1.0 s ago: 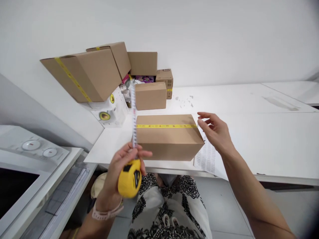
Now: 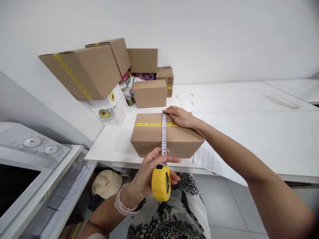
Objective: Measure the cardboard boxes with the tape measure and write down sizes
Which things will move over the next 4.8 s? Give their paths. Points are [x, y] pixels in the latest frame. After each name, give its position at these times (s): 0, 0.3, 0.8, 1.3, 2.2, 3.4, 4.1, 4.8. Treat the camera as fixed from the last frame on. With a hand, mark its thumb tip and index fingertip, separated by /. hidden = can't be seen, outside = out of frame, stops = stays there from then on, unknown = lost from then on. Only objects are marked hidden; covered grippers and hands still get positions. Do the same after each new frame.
yellow tape measure: [161, 183] [162, 177] [163, 177] [163, 177] [168, 178] [208, 170] [210, 167] [220, 176]
black and clear pen: hidden hidden hidden hidden hidden [236, 122] [243, 133] outside
left hand: [169, 153]/[167, 153] [169, 149]/[167, 147] [169, 149]/[167, 146] [169, 149]/[167, 146] [172, 149]/[170, 145] [211, 154]/[209, 152] [217, 152]/[213, 151] [226, 182]/[223, 175]
right hand: [170, 114]/[160, 113] [170, 115]/[160, 114] [170, 115]/[160, 114] [170, 115]/[160, 114] [170, 115]/[161, 114] [232, 125]/[231, 121] [239, 126]/[229, 126] [291, 140]/[286, 140]

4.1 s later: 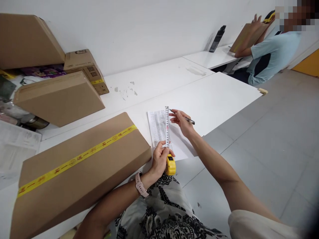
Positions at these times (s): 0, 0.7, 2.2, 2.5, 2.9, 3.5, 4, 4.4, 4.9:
yellow tape measure: [171, 165] [180, 180] [174, 145] stops
black and clear pen: [182, 117] [231, 118] [183, 117] stops
left hand: [171, 147]/[168, 145] [186, 188]/[182, 172] [180, 146]/[173, 140] stops
right hand: [178, 111]/[172, 111] [213, 113]/[210, 113] [171, 121]/[176, 124] stops

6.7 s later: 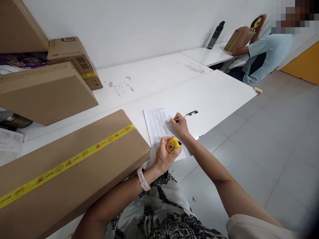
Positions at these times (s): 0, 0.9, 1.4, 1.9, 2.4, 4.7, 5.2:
yellow tape measure: [173, 145] [172, 157] outside outside outside outside outside
cardboard box with yellow tape stripe: [73, 175] [73, 175] [73, 175] [63, 204] outside stops
black and clear pen: [184, 116] [168, 129] [155, 132] stops
left hand: [180, 147]/[172, 140] [177, 159]/[170, 149] outside unknown
right hand: [172, 120]/[175, 122] [172, 122]/[164, 116] [165, 129]/[153, 126] [136, 163]/[122, 139] [164, 160]/[158, 153] [113, 137]/[114, 133] [113, 138]/[117, 134]

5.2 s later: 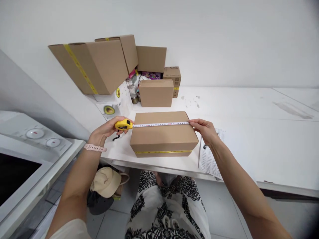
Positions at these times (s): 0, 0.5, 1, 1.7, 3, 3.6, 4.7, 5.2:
yellow tape measure: [124, 125] [124, 124] [124, 124] [133, 150] [182, 186] [181, 178] [165, 162] [169, 164]
left hand: [126, 119]/[133, 125] [126, 118]/[131, 124] [126, 118]/[131, 125] [132, 149]/[142, 142] [177, 174]/[169, 154] [176, 167]/[174, 152] [161, 151]/[168, 147] [166, 153]/[171, 147]
right hand: [189, 123]/[190, 123] [191, 122]/[189, 122] [190, 124]/[190, 123] [193, 116]/[188, 119] [180, 121]/[170, 120] [176, 118]/[169, 120] [180, 117]/[174, 116] [175, 110]/[172, 112]

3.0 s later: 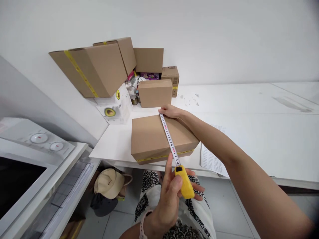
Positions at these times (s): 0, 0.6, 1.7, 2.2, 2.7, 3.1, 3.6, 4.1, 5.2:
yellow tape measure: [184, 183] [183, 175] [167, 160] [171, 162] [169, 159] [175, 184] [154, 195] [153, 184] [122, 159]
left hand: [179, 171]/[170, 153] [178, 165]/[175, 151] [163, 150]/[169, 145] [167, 152]/[172, 145] [167, 149]/[171, 147] [169, 196]/[170, 171] [159, 214]/[161, 184] [157, 191]/[146, 156] [123, 161]/[129, 142]
right hand: [180, 119]/[170, 119] [175, 117]/[169, 119] [180, 116]/[174, 115] [175, 110]/[172, 112] [169, 108]/[173, 111] [195, 93]/[191, 102] [193, 173]/[189, 173] [213, 167]/[207, 165] [192, 169]/[191, 159]

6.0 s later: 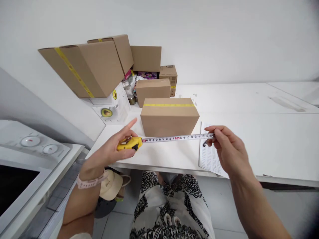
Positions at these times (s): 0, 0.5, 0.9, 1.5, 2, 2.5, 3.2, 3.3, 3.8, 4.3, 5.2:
yellow tape measure: [130, 144] [172, 149] [170, 133] [166, 133] [173, 132] [177, 131] [177, 131] [177, 130] [176, 131] [173, 129] [190, 160]
left hand: [137, 149]/[137, 120] [176, 141]/[177, 133] [171, 120]/[172, 125] [168, 125]/[171, 129] [178, 122]/[173, 122] [184, 122]/[176, 123] [183, 121]/[175, 122] [182, 121]/[175, 123] [182, 122]/[175, 122] [177, 123]/[171, 123] [195, 172]/[188, 138]
right hand: [213, 129]/[204, 129] [167, 93]/[170, 98] [164, 95]/[167, 96] [168, 99]/[171, 98] [165, 100]/[168, 99] stops

